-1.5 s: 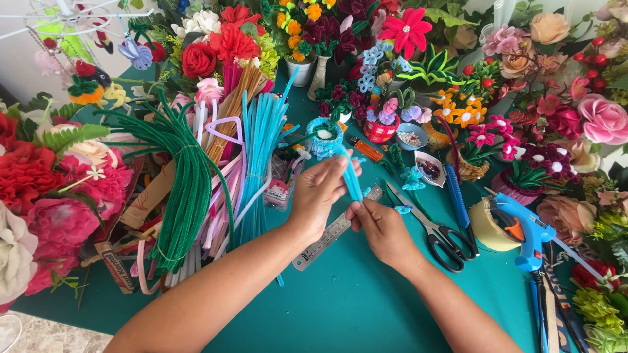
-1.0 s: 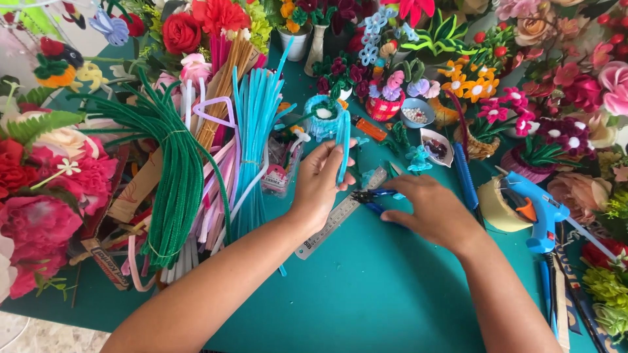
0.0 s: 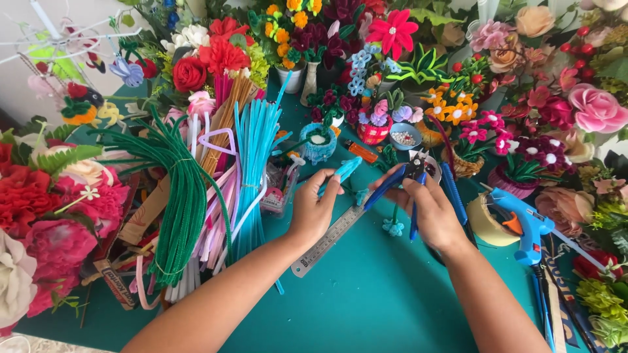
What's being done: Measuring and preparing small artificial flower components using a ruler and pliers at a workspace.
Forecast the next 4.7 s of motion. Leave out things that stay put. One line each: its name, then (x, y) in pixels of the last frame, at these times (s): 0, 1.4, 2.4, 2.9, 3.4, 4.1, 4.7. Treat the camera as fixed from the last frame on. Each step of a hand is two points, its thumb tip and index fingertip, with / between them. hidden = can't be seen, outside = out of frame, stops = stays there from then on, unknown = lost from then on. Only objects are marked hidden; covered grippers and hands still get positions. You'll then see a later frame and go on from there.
blue-handled cutting pliers: (408, 186) (376, 211) (384, 209) (389, 204) (429, 197) (395, 205) (375, 214)
short turquoise pipe cleaner lengths: (342, 174) (357, 177) (344, 169) (350, 184) (361, 192) stops
left hand: (335, 178)/(345, 183) (342, 182)/(351, 184) (332, 178)/(342, 182) (344, 186)/(354, 182) (354, 196)/(354, 197) (343, 181)/(347, 183) (350, 190)/(356, 184)
right hand: (402, 180)/(382, 173) (374, 205)/(348, 209) (374, 216)/(355, 207) (380, 210)/(359, 188) (422, 208)/(407, 190) (380, 220)/(379, 202) (361, 212)/(358, 229)

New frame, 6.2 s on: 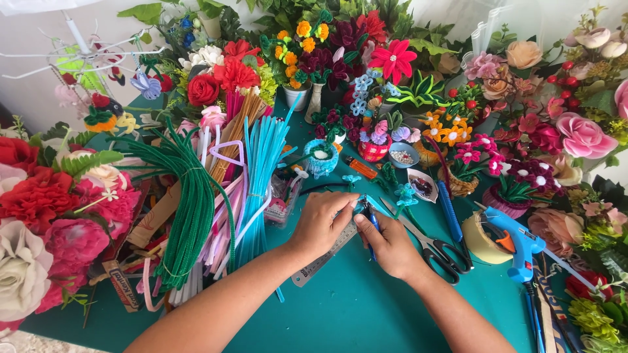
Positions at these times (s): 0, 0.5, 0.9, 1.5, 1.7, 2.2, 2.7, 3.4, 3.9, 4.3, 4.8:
blue-handled cutting pliers: (370, 221) (370, 223) (353, 238) (350, 240) (350, 241) (350, 240) (352, 238) (335, 257) (316, 270) (326, 278) (326, 278)
short turquoise pipe cleaner lengths: (360, 201) (350, 185) (328, 191) (331, 195) (332, 197) (333, 200) (334, 201) (326, 192) (328, 193) (336, 194) (336, 196)
left hand: (352, 203)/(363, 198) (343, 190)/(354, 182) (325, 174)/(335, 161) (330, 179)/(338, 169) (331, 182)/(337, 171) (334, 186)/(339, 176) (335, 187)/(340, 178) (320, 174)/(325, 164) (319, 176)/(324, 167) (325, 178)/(331, 168) (326, 179)/(331, 168)
right hand: (357, 214)/(360, 244) (358, 216)/(353, 233) (336, 239)/(345, 236) (333, 243)/(347, 224) (334, 243)/(347, 224) (338, 243)/(351, 228) (342, 239)/(355, 231) (325, 263)/(341, 254) (305, 275)/(317, 252) (365, 209)/(352, 211) (355, 214)/(351, 219)

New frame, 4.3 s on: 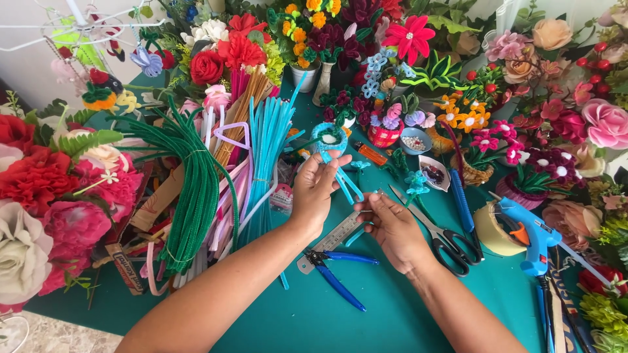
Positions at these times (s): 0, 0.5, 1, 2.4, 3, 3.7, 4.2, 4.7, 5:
short turquoise pipe cleaner lengths: (343, 180) (344, 182) (345, 181) (349, 185) (343, 182) (371, 182) (362, 204) stops
left hand: (333, 163)/(339, 153) (334, 164)/(339, 153) (337, 165)/(346, 155) (339, 170)/(346, 158) (334, 165)/(340, 155) (367, 188)/(365, 176) (365, 184)/(366, 179) (368, 189)/(366, 178) (362, 186)/(368, 181)
right hand: (373, 197)/(360, 198) (363, 202)/(358, 207) (362, 205)/(358, 210) (354, 209)/(348, 213) (367, 231)/(362, 226) (378, 197)/(382, 190) (369, 209)/(362, 203) (365, 204)/(365, 208) (364, 203)/(366, 210)

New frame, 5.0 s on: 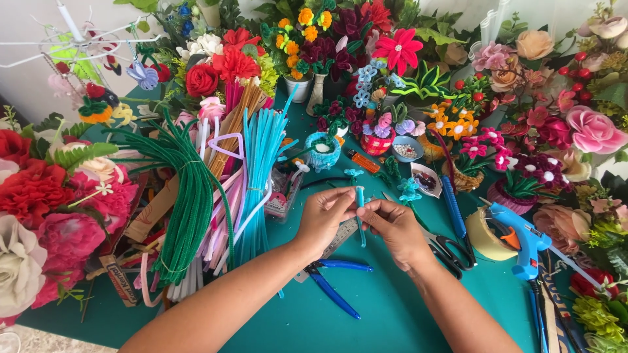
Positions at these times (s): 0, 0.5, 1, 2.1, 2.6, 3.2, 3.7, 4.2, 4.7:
right hand: (357, 211)/(360, 218) (358, 215)/(362, 218) (356, 211)/(356, 219) (367, 219)/(360, 214) (359, 231)/(355, 222) (360, 218)/(353, 215) (358, 207)/(357, 215) (356, 217)/(355, 214) (359, 212)/(359, 215)

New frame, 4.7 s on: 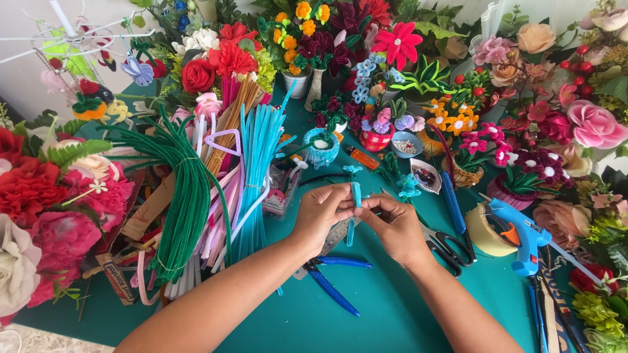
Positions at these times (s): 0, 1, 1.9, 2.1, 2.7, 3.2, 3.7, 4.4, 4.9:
short turquoise pipe cleaner lengths: (356, 195) (353, 194) (352, 194) (357, 194) (355, 202) (366, 199) (366, 172) (356, 204) (357, 200)
left hand: (351, 190)/(359, 185) (357, 190)/(358, 183) (352, 190)/(355, 184) (353, 185)/(358, 180) (342, 207)/(338, 210) (354, 202)/(350, 203) (343, 179)/(331, 162) (354, 193)/(358, 192) (359, 200)/(362, 188)
right hand: (358, 209)/(358, 212) (356, 211)/(353, 214) (356, 206)/(350, 209) (364, 206)/(362, 212) (381, 207)/(379, 205) (414, 178)/(417, 189) (384, 191)/(385, 192) (364, 209)/(357, 205) (357, 207)/(355, 208)

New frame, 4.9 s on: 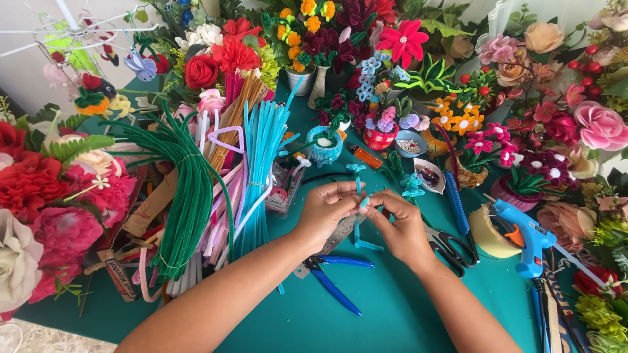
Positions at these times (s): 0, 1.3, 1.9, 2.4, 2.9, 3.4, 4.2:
left hand: (363, 198)/(366, 186) (361, 193)/(364, 184) (365, 194)/(367, 187) (362, 189)/(363, 183) (359, 189)/(361, 184) (364, 192)/(362, 184) (326, 163)/(325, 146)
right hand: (361, 206)/(359, 207) (359, 209)/(360, 213) (355, 210)/(358, 211) (358, 205)/(358, 208) (360, 205)/(355, 213) (369, 206)/(366, 209) (352, 211)/(337, 196)

